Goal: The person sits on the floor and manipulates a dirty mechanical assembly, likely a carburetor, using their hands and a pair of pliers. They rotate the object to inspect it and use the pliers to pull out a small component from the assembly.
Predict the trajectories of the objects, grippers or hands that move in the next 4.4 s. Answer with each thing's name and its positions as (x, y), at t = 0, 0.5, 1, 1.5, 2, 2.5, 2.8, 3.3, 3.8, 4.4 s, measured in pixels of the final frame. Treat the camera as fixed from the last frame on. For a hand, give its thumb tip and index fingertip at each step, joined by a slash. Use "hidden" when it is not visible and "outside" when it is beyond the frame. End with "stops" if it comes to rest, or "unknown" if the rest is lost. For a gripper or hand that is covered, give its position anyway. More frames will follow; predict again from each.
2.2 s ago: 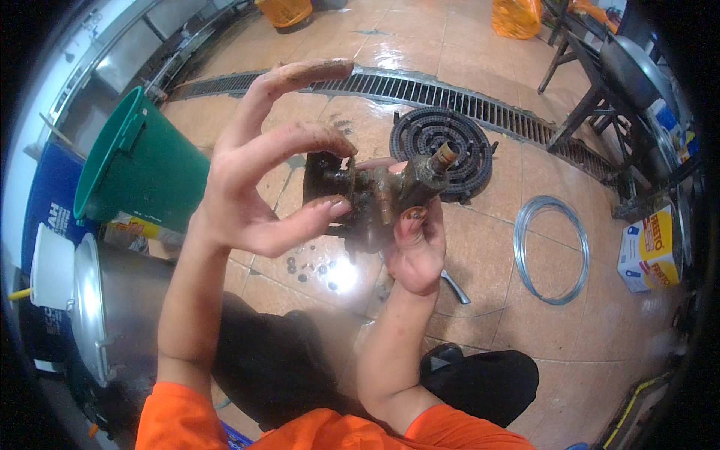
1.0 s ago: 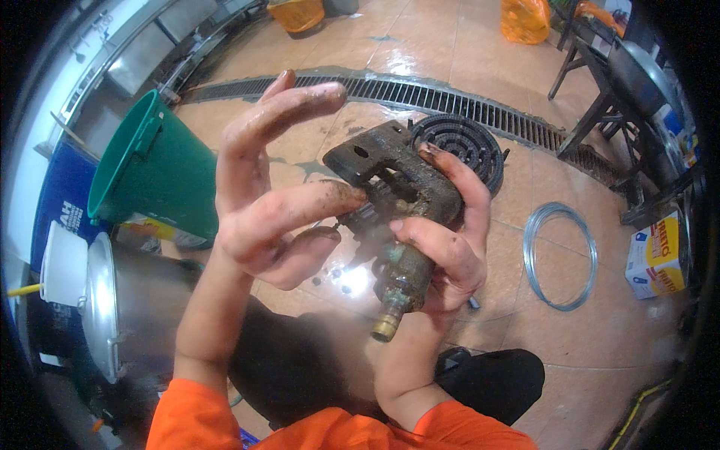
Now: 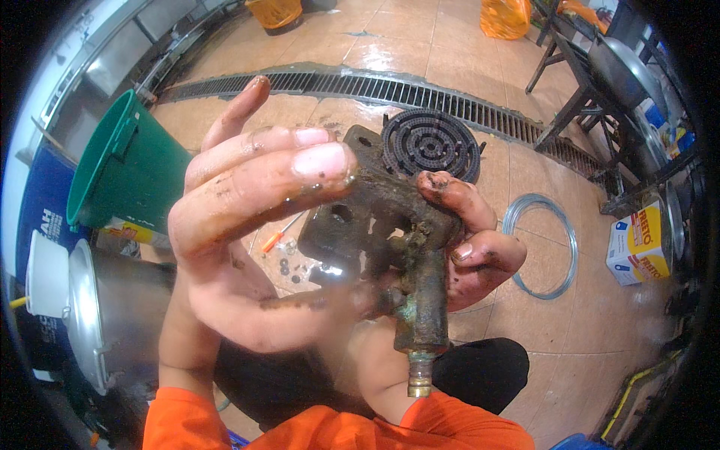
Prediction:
greasy metal gas valve manifold with bracket: (394, 236) (412, 209) (348, 195) (346, 193) (345, 194) (346, 193) (352, 184) (358, 206) (365, 230) (376, 231)
left hand: (352, 296)/(337, 212) (376, 265)/(379, 194) (317, 174)/(330, 148) (327, 175)/(331, 135) (324, 165)/(320, 135) (326, 172)/(326, 140) (326, 182)/(330, 146) (329, 231)/(327, 173) (330, 288)/(327, 214) (350, 253)/(343, 215)
right hand: (387, 260)/(478, 247) (456, 221)/(458, 194) (362, 188)/(374, 159) (361, 181)/(370, 157) (360, 180)/(367, 161) (358, 187)/(369, 162) (343, 212)/(370, 169) (339, 227)/(378, 202) (346, 245)/(383, 225) (342, 264)/(393, 221)

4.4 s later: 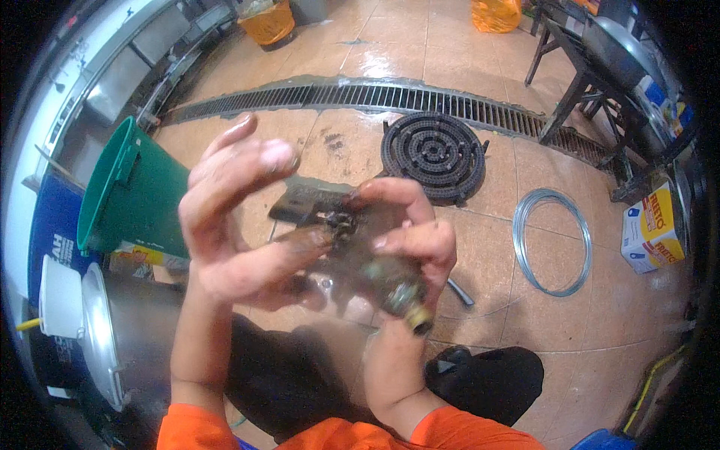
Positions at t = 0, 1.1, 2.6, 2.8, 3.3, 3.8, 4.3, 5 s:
greasy metal gas valve manifold with bracket: (360, 247) (317, 214) (302, 222) (309, 223) (322, 220) (328, 217) stops
left hand: (332, 272)/(319, 236) (316, 171)/(305, 164) (291, 161)/(280, 152) (306, 173)/(300, 156) (305, 185)/(309, 163) (308, 187)/(318, 159) (316, 168)/(312, 151) (314, 178)/(317, 155)
right hand: (329, 282)/(377, 237) (341, 192)/(317, 187) (319, 188)/(302, 187) (332, 190)/(311, 176) (345, 190)/(328, 175) (350, 189)/(333, 168) (351, 188)/(339, 162) (363, 186)/(341, 170)

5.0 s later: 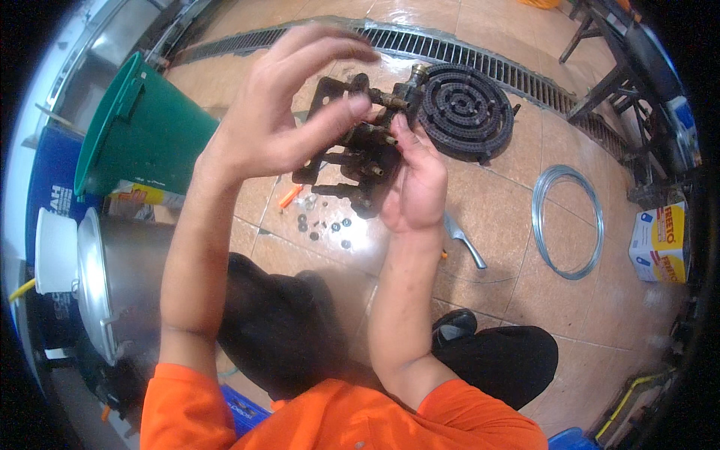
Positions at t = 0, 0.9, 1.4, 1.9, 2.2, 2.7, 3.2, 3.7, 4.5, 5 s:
greasy metal gas valve manifold with bracket: (362, 144) (363, 145) (368, 142) (374, 141) (376, 138) (372, 142) (368, 143) (370, 148) (367, 152) (375, 144)
left hand: (351, 95)/(357, 70) (364, 87)/(357, 63) (364, 103)/(372, 73) (364, 105)/(370, 74) (365, 99)/(368, 59) (353, 108)/(358, 76) (348, 94)/(354, 62) (337, 95)/(350, 67) (336, 98)/(338, 81) (350, 111)/(357, 81)
right hand: (404, 114)/(378, 94) (407, 112)/(378, 95) (402, 117)/(382, 95) (408, 118)/(388, 94) (411, 117)/(395, 90) (406, 122)/(391, 95) (405, 118)/(388, 93) (402, 123)/(384, 95) (399, 123)/(381, 95) (410, 120)/(396, 93)

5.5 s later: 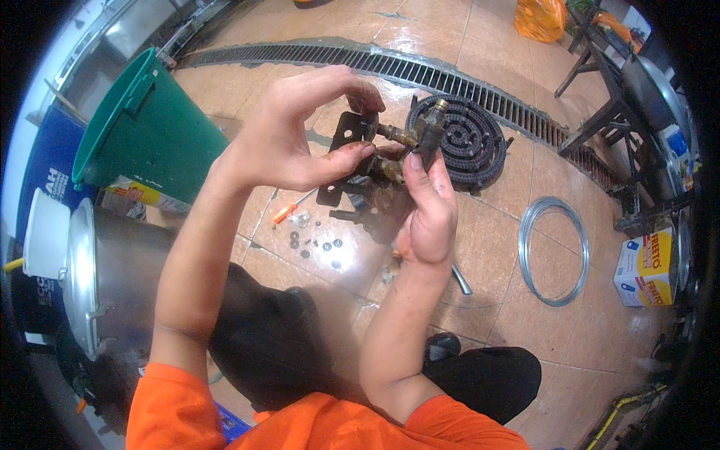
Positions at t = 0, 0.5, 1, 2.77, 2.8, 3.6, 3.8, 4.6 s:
left hand: (354, 146)/(368, 104) (358, 141)/(369, 109) (360, 138)/(365, 109) (365, 136)/(369, 110) (364, 136)/(368, 110) (366, 135)/(378, 105) (372, 132)/(387, 103) (359, 131)/(381, 102)

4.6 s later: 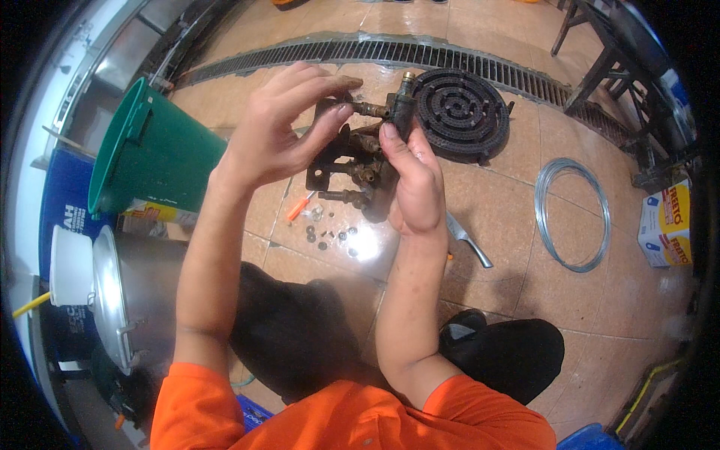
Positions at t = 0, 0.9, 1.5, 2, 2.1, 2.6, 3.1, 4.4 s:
greasy metal gas valve manifold with bracket: (360, 148) (362, 150) (370, 163) (372, 168) (372, 166) (365, 164) (384, 157) (397, 163)
small dark threaded metal disc: (342, 100) hidden hidden hidden hidden hidden hidden (298, 248)
left hand: (338, 117)/(353, 86) (342, 104)/(356, 76) (341, 88)/(345, 73) (354, 93)/(352, 77) (357, 93)/(359, 74) (326, 85)/(366, 95) (337, 119)/(357, 102) (265, 223)/(265, 219)
right hand: (391, 121)/(377, 102) (389, 122)/(378, 105) (395, 123)/(377, 102) (398, 109)/(379, 99) (398, 108)/(379, 97) (395, 109)/(375, 100) (408, 128)/(397, 119) (424, 145)/(403, 139)

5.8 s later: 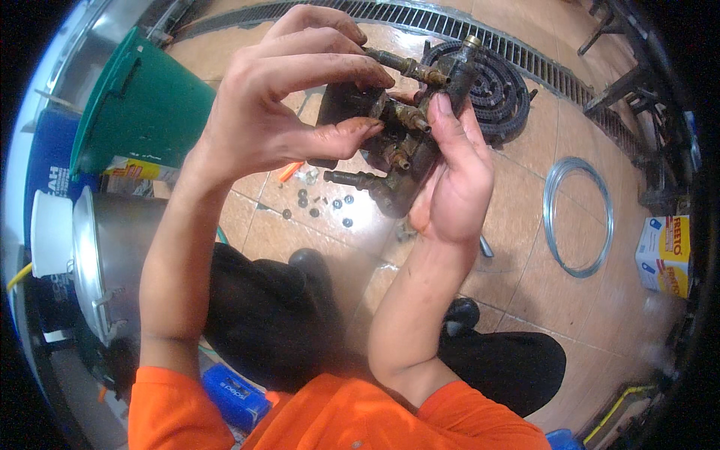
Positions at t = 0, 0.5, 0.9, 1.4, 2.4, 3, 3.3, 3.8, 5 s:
greasy metal gas valve manifold with bracket: (399, 129) (396, 127) (400, 129) (387, 128) (388, 127) (385, 128) (386, 129) (393, 128) (402, 129)
small dark threaded metal disc: (378, 107) (374, 101) (378, 103) (359, 108) (361, 100) (360, 101) (359, 98) (366, 105) (379, 98)
left hand: (354, 123)/(372, 82) (361, 103)/(365, 68) (349, 128)/(373, 76) (341, 95)/(354, 65) (354, 116)/(353, 78) (355, 119)/(365, 81) (358, 108)/(359, 77) (362, 134)/(373, 82) (373, 112)/(383, 86)
right hand: (445, 98)/(420, 67) (444, 96)/(419, 68) (453, 96)/(426, 73) (430, 95)/(411, 66) (435, 96)/(414, 74) (435, 95)/(414, 70) (427, 96)/(409, 68) (437, 95)/(422, 67) (448, 92)/(425, 69)

